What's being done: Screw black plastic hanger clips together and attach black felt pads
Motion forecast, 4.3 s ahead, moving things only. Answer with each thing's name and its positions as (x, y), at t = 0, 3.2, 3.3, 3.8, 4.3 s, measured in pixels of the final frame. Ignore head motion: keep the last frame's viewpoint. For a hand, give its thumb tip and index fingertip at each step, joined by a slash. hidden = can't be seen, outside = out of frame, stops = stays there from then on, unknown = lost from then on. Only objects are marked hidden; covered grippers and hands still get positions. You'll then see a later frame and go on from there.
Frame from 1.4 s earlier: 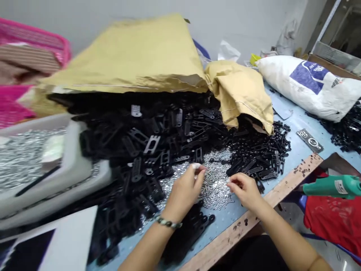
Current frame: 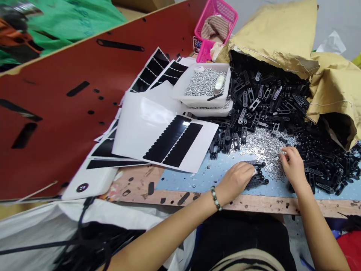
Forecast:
right hand: (281, 155)/(278, 150) (282, 180)/(279, 177) (286, 180)/(283, 179) (265, 182)/(264, 183) (264, 185)/(260, 188)

